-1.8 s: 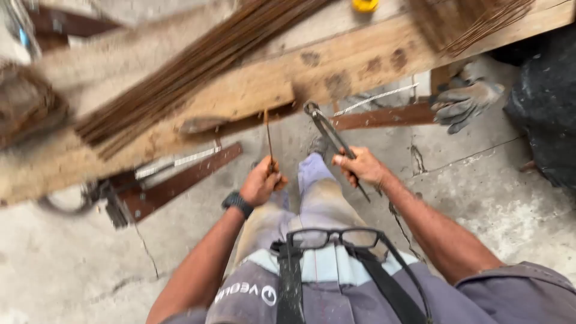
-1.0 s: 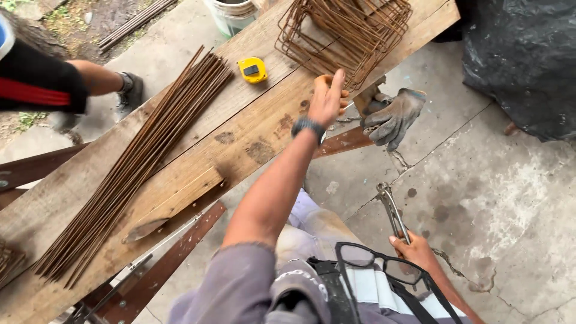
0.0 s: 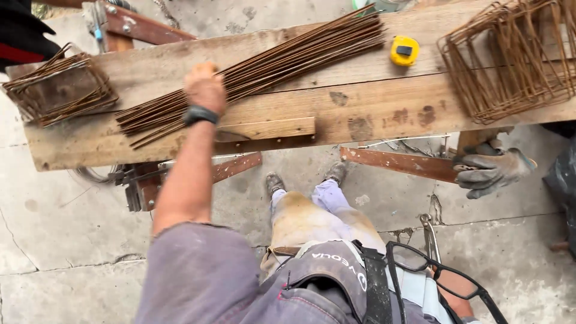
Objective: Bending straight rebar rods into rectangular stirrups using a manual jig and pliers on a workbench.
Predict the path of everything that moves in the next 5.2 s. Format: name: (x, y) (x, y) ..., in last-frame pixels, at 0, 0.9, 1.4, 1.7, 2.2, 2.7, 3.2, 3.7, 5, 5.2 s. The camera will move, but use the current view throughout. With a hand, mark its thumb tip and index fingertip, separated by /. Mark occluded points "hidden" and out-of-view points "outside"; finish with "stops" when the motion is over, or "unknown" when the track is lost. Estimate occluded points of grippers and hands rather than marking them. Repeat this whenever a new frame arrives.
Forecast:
long steel pliers: (405, 256) (374, 251) (358, 231) (357, 231) (355, 184) (362, 153) (349, 163) (290, 178) (273, 105) (292, 115)
thin rusty rebar rod: hidden (189, 90) (186, 147) (198, 145) (203, 147) (198, 156) (199, 147) (194, 149) (274, 157) (284, 135)
left hand: (223, 76)/(219, 70) (184, 95)/(179, 97) (185, 149)/(175, 148) (174, 149)/(161, 147) (174, 147)/(160, 149) (172, 152)/(158, 153) (172, 153)/(160, 153) (172, 149)/(158, 150) (282, 162)/(293, 162) (278, 162)/(284, 156)

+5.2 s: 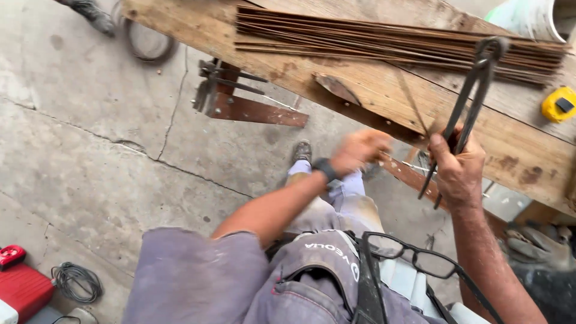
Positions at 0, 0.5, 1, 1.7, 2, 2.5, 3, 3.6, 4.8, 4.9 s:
long steel pliers: (465, 110) (486, 134) (478, 133) (469, 178) (461, 174) (452, 176) (390, 179) (378, 167) (469, 184) (475, 162)
thin rusty rebar rod: (421, 121) (460, 155) (458, 150) (461, 153) (465, 153) (458, 157) (414, 161) (405, 160) (446, 146) (435, 140)
left hand: (385, 143)/(389, 140) (330, 105)/(333, 112) (342, 105)/(344, 120) (343, 105)/(342, 120) (344, 104)/(342, 120) (342, 105)/(340, 120) (344, 103)/(343, 119) (347, 103)/(345, 120) (347, 120)/(352, 149) (344, 156)/(352, 165)
right hand: (435, 136)/(436, 142) (479, 161)/(483, 166) (470, 157)/(479, 158) (482, 188)/(461, 185) (475, 182)/(456, 183) (451, 190)/(453, 203) (368, 185)/(368, 188) (356, 163)/(357, 166) (437, 191)/(435, 198) (447, 180)/(449, 186)

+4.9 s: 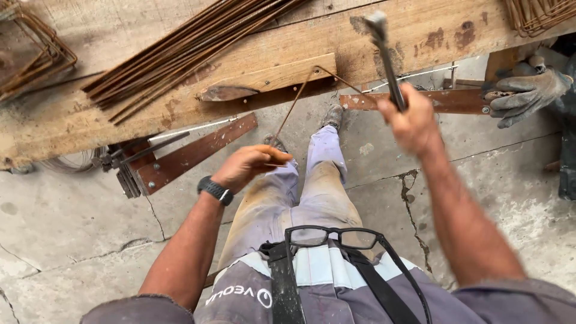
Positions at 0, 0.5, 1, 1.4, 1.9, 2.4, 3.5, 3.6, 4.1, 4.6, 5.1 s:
long steel pliers: (389, 70) (339, 47) (348, 51) (411, 83) (392, 89) (388, 86) (349, 129) (344, 130) (322, 128) (323, 129) (372, 122)
thin rusty rebar rod: (337, 77) (315, 80) (332, 77) (341, 74) (335, 75) (333, 77) (328, 107) (327, 108) (319, 112) stops
left hand: (268, 153)/(284, 155) (296, 118)/(305, 125) (295, 108)/(304, 115) (290, 89)/(305, 101) (290, 88)/(304, 103) (288, 89)/(302, 103) (288, 88)/(304, 102) (288, 89)/(304, 102) (290, 86)/(305, 103) (290, 90)/(305, 113) (294, 99)/(302, 109)
right hand: (377, 106)/(383, 108) (356, 71)/(363, 67) (354, 73)/(376, 65) (427, 97)/(428, 109) (415, 90)/(399, 103) (411, 97)/(420, 110) (353, 161)/(343, 172) (340, 167)/(334, 176) (296, 170)/(297, 170) (305, 170)/(296, 167) (350, 162)/(353, 160)

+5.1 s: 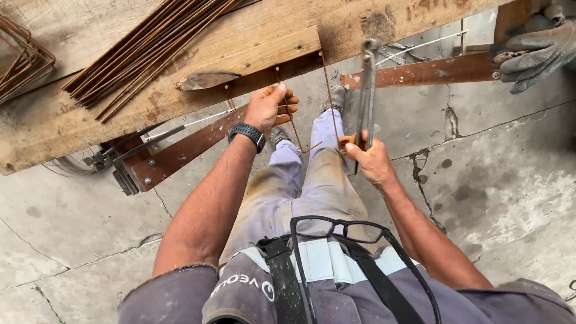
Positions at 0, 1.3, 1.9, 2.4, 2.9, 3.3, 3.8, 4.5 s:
long steel pliers: (365, 101) (329, 5) (364, 22) (389, 65) (380, 63) (369, 86) (318, 111) (310, 112)
thin rusty rebar rod: (308, 99) (268, 96) (279, 93) stops
left hand: (281, 84)/(291, 94) (218, 99)/(238, 121) (226, 92)/(248, 110) (227, 91)/(248, 112) (226, 95)/(247, 114) (226, 89)/(250, 113) stops
right hand: (345, 145)/(348, 143) (342, 49)/(345, 44) (385, 63)/(396, 58) (424, 71)/(403, 81) (411, 66)/(421, 88) (389, 131)/(396, 126) (295, 155)/(299, 152) (282, 150)/(287, 147)

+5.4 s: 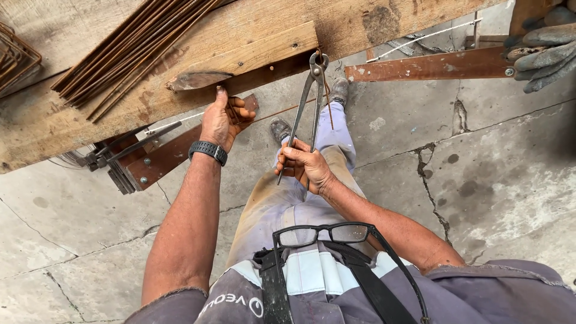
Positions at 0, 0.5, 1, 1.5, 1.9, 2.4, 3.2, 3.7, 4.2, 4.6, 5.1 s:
long steel pliers: (307, 110) (376, 86) (379, 54) (316, 39) (302, 31) (301, 13) (320, 5) (387, 62) (386, 63) (371, 81) (306, 116)
thin rusty rebar rod: (275, 90) (273, 90) (279, 86) (308, 110) (305, 109) (305, 110) (307, 110) (306, 105) (306, 101) (306, 103) (305, 106)
left hand: (219, 89)/(242, 104) (220, 89)/(244, 106) (222, 107)/(238, 116) (279, 83)/(290, 100) (273, 82)/(286, 101) (270, 84)/(283, 102) (274, 80)/(287, 93) stops
right hand: (285, 149)/(282, 149) (351, 118)/(351, 120) (348, 102)/(348, 99) (348, 55)/(350, 62) (335, 50)/(336, 46) (328, 51)/(336, 39) (330, 49)/(356, 35) (410, 72)/(395, 76) (409, 62)/(395, 77) (394, 120)/(391, 113) (278, 141)/(285, 140)

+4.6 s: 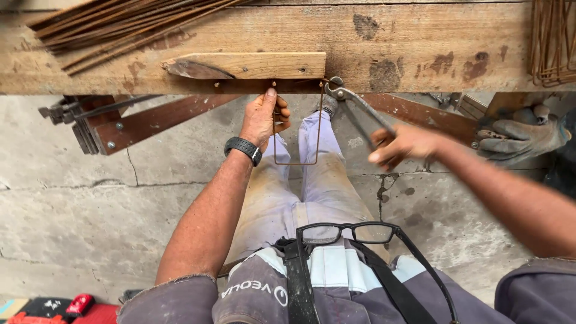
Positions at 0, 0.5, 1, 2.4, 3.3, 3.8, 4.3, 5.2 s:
long steel pliers: (362, 117) (294, 131) (344, 148) (465, 208) hidden hidden hidden (360, 199)
thin rusty rebar rod: (298, 121) (296, 125) (302, 127) outside hidden hidden hidden hidden
thin rusty rebar rod: hidden hidden hidden hidden hidden hidden outside (165, 78)
left hand: (272, 89)/(284, 103) (275, 86)/(286, 104) (288, 155)/(287, 150) (532, 94)/(513, 82) (515, 55)/(493, 55) outside outside (161, 79)/(144, 82)
right hand: (371, 160)/(370, 151) (261, 147)/(268, 147) (328, 175)/(329, 172) (448, 221)/(443, 221) unknown

